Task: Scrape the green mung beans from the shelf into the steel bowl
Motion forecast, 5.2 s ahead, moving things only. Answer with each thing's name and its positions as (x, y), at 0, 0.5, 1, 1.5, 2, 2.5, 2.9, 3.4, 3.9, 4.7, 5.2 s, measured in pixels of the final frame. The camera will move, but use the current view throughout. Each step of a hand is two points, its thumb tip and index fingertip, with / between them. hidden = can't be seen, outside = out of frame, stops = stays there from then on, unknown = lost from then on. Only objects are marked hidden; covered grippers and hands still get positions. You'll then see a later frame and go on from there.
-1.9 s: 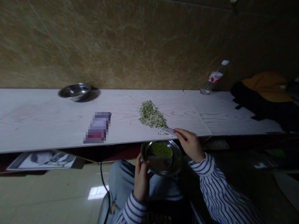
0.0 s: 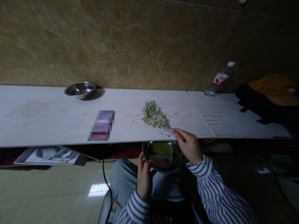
large steel bowl: (163, 157) (162, 156) (161, 156) (164, 155) (162, 155) (158, 154) (156, 155) (160, 156) stops
clear plastic scraper: (169, 131) (167, 131) (167, 131) (166, 133) (164, 131) (159, 132) (154, 139) (165, 134) (175, 127) (180, 125) (174, 129)
left hand: (150, 159)/(145, 151) (149, 159)/(145, 150) (148, 157)/(144, 149) (152, 158)/(148, 149) (149, 157)/(145, 149) (145, 156)/(141, 148) (144, 156)/(140, 148) stops
right hand: (177, 133)/(173, 130) (175, 133)/(171, 129) (174, 132)/(170, 129) (175, 136)/(171, 132) (172, 133)/(168, 129) (167, 132)/(162, 130) (163, 139)/(158, 137) (173, 136)/(169, 132) (179, 129)/(178, 126) (184, 127)/(184, 124) (179, 126)/(177, 127)

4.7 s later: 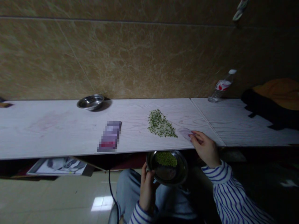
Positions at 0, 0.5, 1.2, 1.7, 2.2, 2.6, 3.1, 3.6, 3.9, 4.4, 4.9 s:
clear plastic scraper: (185, 133) (180, 138) (170, 125) (182, 125) (178, 130) (180, 132) (180, 135) (182, 134) (183, 133) (183, 139) (183, 142)
left hand: (152, 169)/(149, 160) (152, 170)/(148, 161) (151, 169)/(146, 161) (153, 169)/(149, 161) (155, 170)/(150, 162) (156, 171)/(151, 162) (156, 171)/(151, 162) (156, 171)/(152, 162) (156, 171)/(152, 162) (157, 171)/(153, 161) (159, 171)/(154, 162)
right hand: (190, 136)/(189, 133) (184, 135)/(182, 135) (175, 123)/(173, 121) (185, 125)/(185, 123) (182, 131)/(182, 129) (184, 132)/(184, 130) (185, 136)/(184, 133) (187, 134)/(185, 132) (188, 135)/(186, 132) (190, 141)/(187, 138) (191, 145)/(189, 141)

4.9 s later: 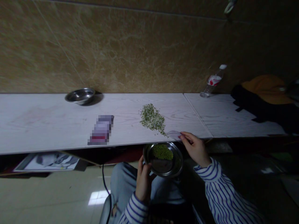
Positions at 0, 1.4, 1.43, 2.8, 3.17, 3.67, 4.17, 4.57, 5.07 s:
large steel bowl: (163, 159) (162, 159) (162, 159) hidden (135, 156) (132, 134) (132, 130) stops
clear plastic scraper: (174, 134) (171, 134) (171, 134) (169, 133) (165, 132) (150, 121) (148, 118) (150, 117) (153, 117)
right hand: (181, 136)/(180, 133) (177, 135)/(175, 132) (177, 134)/(175, 132) (172, 134)/(173, 132) (169, 132)/(170, 129) (153, 123)/(155, 121) (150, 119)/(152, 117) (151, 118)/(154, 115) (155, 117)/(158, 115)

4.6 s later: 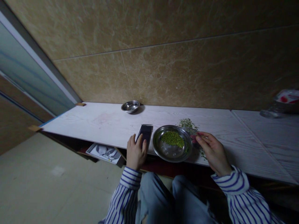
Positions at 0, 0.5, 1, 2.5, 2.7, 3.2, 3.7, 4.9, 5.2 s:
left hand: (145, 141)/(143, 135) (142, 141)/(140, 135) (144, 141)/(145, 138) (140, 142)/(140, 136) (141, 142)/(141, 136) (141, 142)/(141, 136) (138, 142)/(138, 135) (155, 143)/(154, 138) (157, 145)/(159, 139)

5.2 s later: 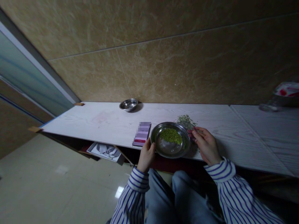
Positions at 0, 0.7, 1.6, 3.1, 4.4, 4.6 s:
large steel bowl: (170, 139) (178, 148) (190, 201) (198, 179) (197, 179) (196, 178)
clear plastic scraper: (189, 129) (210, 133) (236, 146) (219, 155) (211, 152) (212, 151)
left hand: (155, 142)/(157, 136) (158, 148)/(157, 138) (166, 180)/(169, 170) (180, 170)/(176, 161) stops
right hand: (192, 131)/(194, 129) (220, 137)/(220, 134) (246, 152)/(245, 146) (230, 158)/(224, 153) (221, 155)/(216, 150) (221, 155)/(216, 150)

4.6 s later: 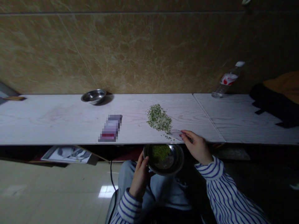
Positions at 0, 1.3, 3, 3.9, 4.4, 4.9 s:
clear plastic scraper: (176, 134) (167, 133) (189, 134) (168, 118) stops
pile of green mung beans and white grains: (159, 119) (159, 119) (159, 119) (164, 118) (161, 113) (162, 120)
right hand: (182, 135)/(179, 132) (174, 133)/(170, 130) (195, 135)/(194, 130) (174, 119)/(170, 117) stops

